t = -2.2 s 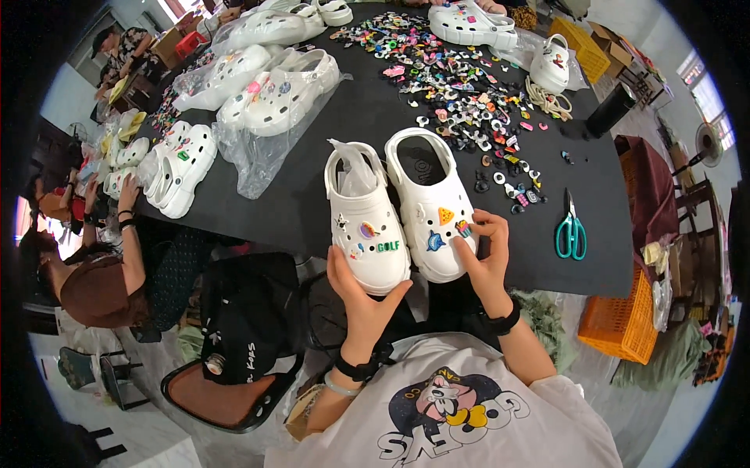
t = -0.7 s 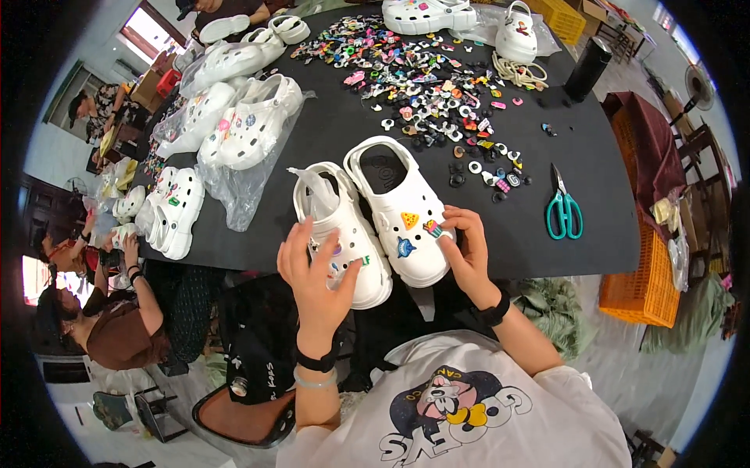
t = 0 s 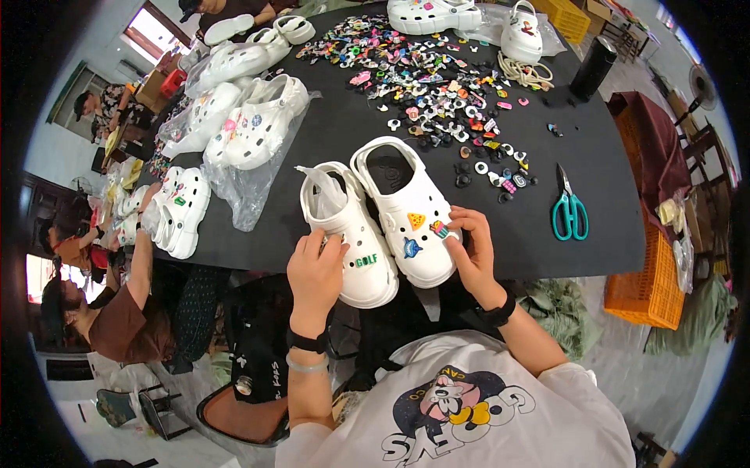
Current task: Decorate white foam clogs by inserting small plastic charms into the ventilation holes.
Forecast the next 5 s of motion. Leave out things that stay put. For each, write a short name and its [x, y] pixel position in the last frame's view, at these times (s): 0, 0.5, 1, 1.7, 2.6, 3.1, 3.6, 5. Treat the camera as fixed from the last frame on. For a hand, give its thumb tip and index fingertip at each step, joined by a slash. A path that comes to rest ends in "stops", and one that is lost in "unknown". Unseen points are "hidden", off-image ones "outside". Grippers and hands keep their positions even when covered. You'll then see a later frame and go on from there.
purple and orange charm: [340, 242] [321, 240] [308, 265] [337, 249] [342, 241] [344, 240] [343, 240] [339, 244]
left hand: [344, 247]/[336, 240] [316, 241]/[316, 237] [315, 274]/[305, 262] [339, 260]/[336, 248] [348, 266]/[342, 253] [371, 273]/[347, 243] [367, 270]/[346, 243] [373, 273]/[345, 252]
right hand: [447, 240]/[449, 227] [447, 239]/[450, 225] [449, 237]/[451, 224] [451, 237]/[452, 225] [448, 243]/[449, 228] [447, 244]/[448, 230] [449, 239]/[451, 225] [406, 260]/[431, 246]

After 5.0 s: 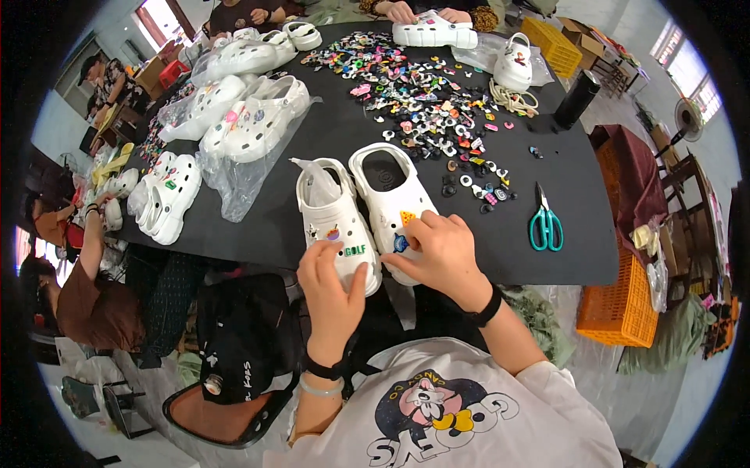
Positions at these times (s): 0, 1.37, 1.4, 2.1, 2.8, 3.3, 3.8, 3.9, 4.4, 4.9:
blue charm: [401, 242] hidden hidden [419, 255] [404, 275] [404, 275] [406, 267] [399, 267] [405, 266] [426, 226]
striped popcorn charm: [428, 229] [428, 229] [428, 229] [428, 229] [423, 225] [407, 242] [401, 242] stops
brown football charm: hidden [435, 221] [442, 217] [459, 226] stops
left hand: [362, 268]/[338, 244] [400, 283]/[398, 257] [400, 284]/[398, 258] [400, 274]/[393, 247] [401, 283]/[398, 275] [402, 283]/[401, 274] [406, 273]/[404, 254] [402, 273]/[400, 254] [398, 273]/[400, 254] [399, 252]/[395, 240]
right hand: [393, 258]/[419, 246] [434, 216]/[436, 226] [439, 212]/[439, 224] [425, 260]/[427, 250] [422, 229]/[435, 227] [406, 247]/[423, 242] [420, 260]/[418, 238] [415, 270]/[404, 253] [413, 273]/[412, 258] [438, 237]/[432, 225]

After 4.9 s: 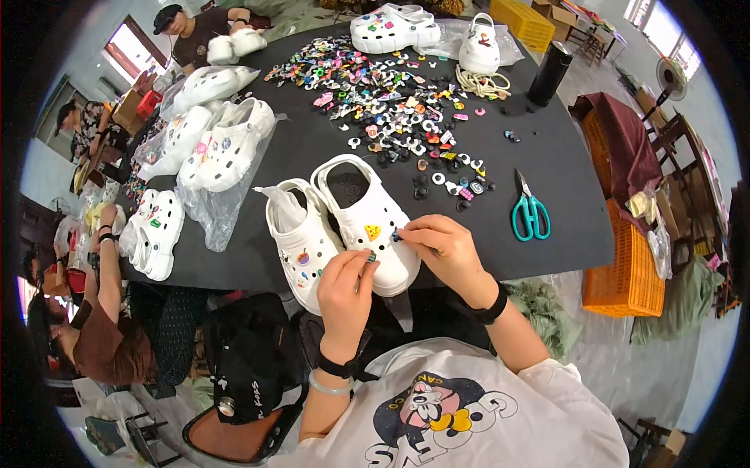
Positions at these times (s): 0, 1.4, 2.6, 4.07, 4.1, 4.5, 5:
white clog with green GOLF charm: [305, 246] [305, 246] [305, 246] [314, 252] [315, 251] [320, 245] [308, 249]
left hand: [373, 265]/[367, 254] [371, 273]/[371, 262] [356, 268]/[354, 257] [345, 304]/[292, 266] [346, 305]/[288, 265] [361, 309]/[293, 260] [347, 307]/[282, 267]
right hand: [412, 243]/[403, 232] [383, 271]/[396, 266] [404, 279]/[395, 248] [419, 262]/[419, 229] [420, 262]/[420, 229] [423, 259]/[423, 227] [409, 270]/[415, 233]

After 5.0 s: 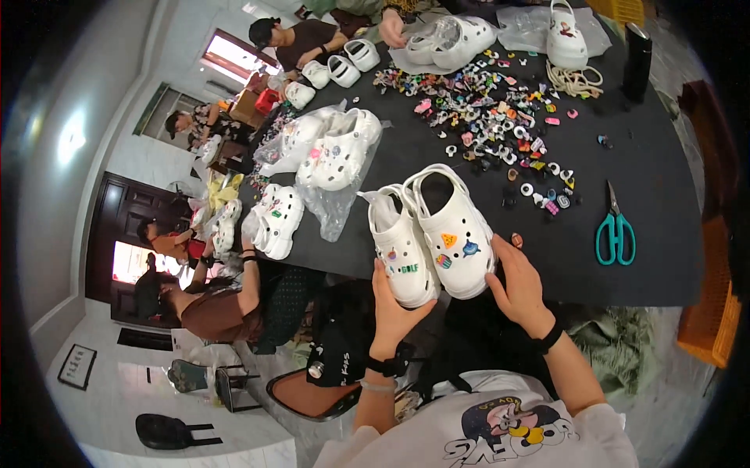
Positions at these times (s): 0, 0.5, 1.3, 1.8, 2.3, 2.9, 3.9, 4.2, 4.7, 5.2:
white clog with green GOLF charm: [401, 246] [397, 240] [307, 234] [305, 235] [305, 238] [289, 217] stops
white clog with pizza charm: [452, 232] [447, 231] [329, 239] [335, 228] [335, 229] [315, 210] stops
white clog with rainbow charm: [346, 152] [346, 152] [346, 152] [348, 151] [350, 145] [371, 144] [412, 248] [421, 244] [473, 282] [397, 232]
white clog with pink charms: [316, 152] [316, 152] [316, 152] [322, 146] [320, 147] [340, 129] [388, 190] [393, 189] [456, 210] [442, 198]
clear plastic bag: [336, 191] [336, 191] [336, 191] [335, 159] [335, 154] [362, 156] [405, 217] [401, 214] [397, 233] [335, 300]
left hand: [432, 301]/[378, 259] [429, 292]/[378, 255] [337, 267]/[306, 246] [381, 256]/[333, 228] [379, 254]/[333, 233] [340, 229]/[304, 211] [374, 251]/[368, 238] [362, 249]/[357, 235] [347, 257]/[346, 257] [284, 339]/[285, 331]
right hand: [489, 276]/[498, 241] [478, 287]/[494, 240] [371, 286]/[369, 253] [356, 142]/[359, 122] [358, 149]/[359, 127] [379, 137]/[400, 115] [438, 213]/[427, 178] [449, 211]/[445, 199] [537, 252]/[529, 233] [442, 222]/[444, 209]

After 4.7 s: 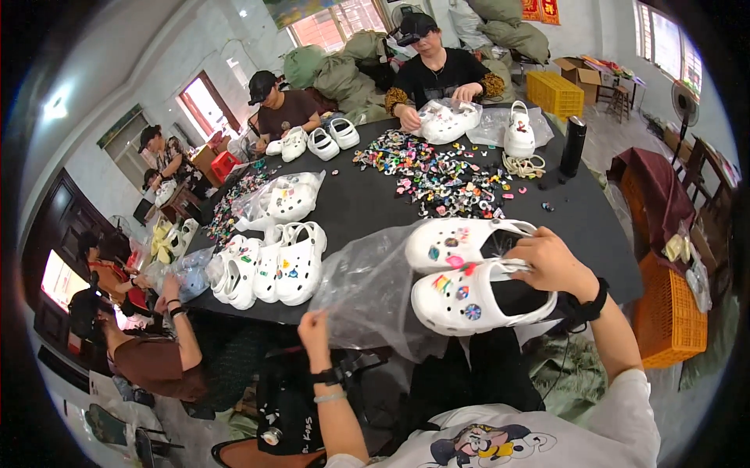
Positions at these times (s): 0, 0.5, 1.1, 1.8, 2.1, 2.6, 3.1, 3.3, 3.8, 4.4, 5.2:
white clog with rainbow charm: [478, 298] [402, 273] [402, 274] [402, 274] [402, 274] [402, 274] [402, 274] [402, 274] [399, 274] [394, 278] [395, 280]
white clog with pink charms: [465, 243] [443, 242] [439, 253] [439, 253] [439, 253] [439, 253] [439, 253] [439, 253] [436, 252] [436, 260] [436, 260]
clear plastic bag: [373, 292] [309, 355] [407, 386] [428, 390] [415, 370] [351, 329] [358, 319] [363, 310] [390, 293] stops
thin shoe-tying string: hidden hidden [413, 287] [413, 287] [413, 287] [413, 287] [413, 287] [421, 287] [441, 286] [436, 306] [434, 308]
left hand: [323, 313]/[321, 313] [255, 390]/[254, 382] [408, 411]/[410, 406] [423, 417]/[426, 369] [417, 372]/[413, 354] [350, 340]/[340, 318] [340, 336]/[337, 319] [348, 328]/[344, 315] [397, 315]/[400, 305] [392, 290]/[396, 282] [400, 310]/[388, 288]
right hand: [517, 277]/[510, 264] [431, 271]/[434, 259] [430, 421]/[403, 366] [431, 401]/[429, 390] [434, 389]/[417, 371] [421, 360]/[409, 318] [397, 360]/[381, 332] [422, 311]/[406, 295] [441, 299]/[443, 297] [438, 328]/[435, 321] [437, 330]/[433, 320]

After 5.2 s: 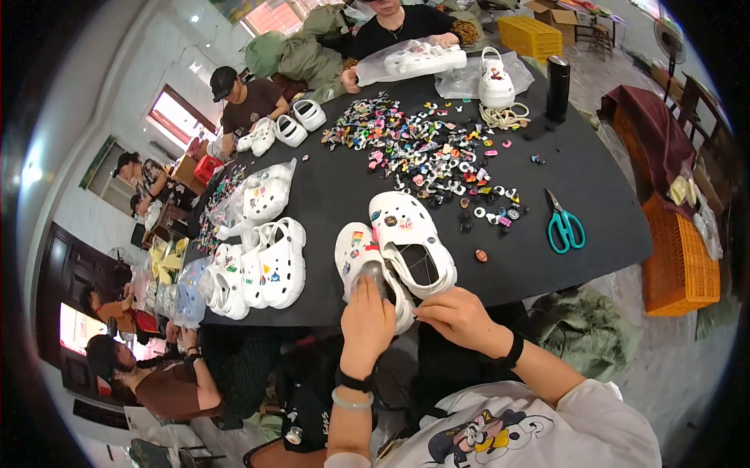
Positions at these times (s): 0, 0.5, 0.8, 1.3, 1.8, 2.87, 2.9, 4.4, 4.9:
teal-handled scissors: [562, 225] [562, 225] [562, 225] [551, 241] [484, 322] [563, 237] [565, 239] stops
thin shoe-tying string: [411, 307] [422, 304] [415, 303] [411, 306] [414, 311] [394, 339] [399, 336] [311, 376] [325, 401]
left hand: [386, 301]/[369, 279] [424, 325]/[423, 306] [419, 314]/[414, 314] [415, 328]/[411, 326] [420, 333]/[417, 330] [383, 343]/[387, 342] [390, 345]/[395, 345] [306, 393]/[305, 393] [329, 412]/[333, 413]
right hand: [426, 321]/[419, 311] [430, 323]/[422, 316] [514, 254]/[517, 235] [556, 248]/[560, 225] [492, 330]/[473, 307] [561, 252]/[573, 221] [566, 250]/[576, 220] [440, 331]/[424, 325] [514, 266]/[509, 261]

